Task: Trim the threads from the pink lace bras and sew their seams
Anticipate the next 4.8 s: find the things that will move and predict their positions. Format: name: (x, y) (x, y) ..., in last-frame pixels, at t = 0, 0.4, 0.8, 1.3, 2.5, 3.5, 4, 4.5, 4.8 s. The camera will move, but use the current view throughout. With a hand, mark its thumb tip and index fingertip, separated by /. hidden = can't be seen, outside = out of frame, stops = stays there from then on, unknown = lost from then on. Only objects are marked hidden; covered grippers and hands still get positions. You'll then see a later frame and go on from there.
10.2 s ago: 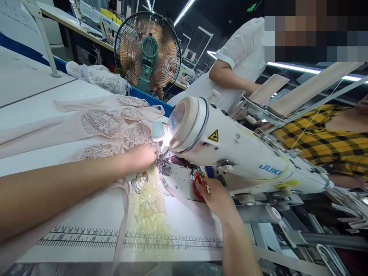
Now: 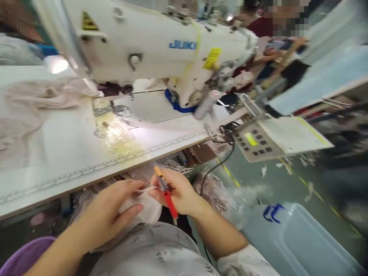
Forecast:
red and orange scissors: (166, 192) (157, 192) (158, 195) (167, 195) (171, 196) (180, 175) (177, 182) (174, 189) (176, 194)
pink lace bra: (141, 209) (136, 209) (137, 212) (137, 210) (135, 210) hidden hidden (152, 196) (149, 202)
left hand: (139, 205)/(141, 192) (139, 197)/(142, 204) (137, 198)/(141, 199) (133, 201)/(136, 203) (142, 195)/(138, 199) unknown
right hand: (147, 192)/(159, 192) (141, 194)/(151, 191) (139, 197)/(150, 198) (156, 214)/(168, 192) (160, 216)/(175, 200) (169, 181)/(178, 178) unknown

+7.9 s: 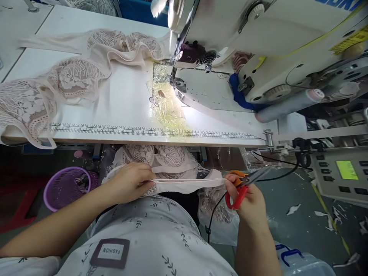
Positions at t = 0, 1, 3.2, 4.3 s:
red and orange scissors: (241, 184) (177, 188) (178, 170) (173, 160)
pink lace bra: (173, 180) (148, 187) (152, 186) (156, 183)
left hand: (153, 181)/(155, 184) (128, 186)/(136, 177) (148, 175)/(150, 169) (150, 167)/(151, 174)
right hand: (225, 180)/(228, 182) (184, 191)/(177, 191) (159, 172)/(167, 171) (156, 168)/(161, 161)

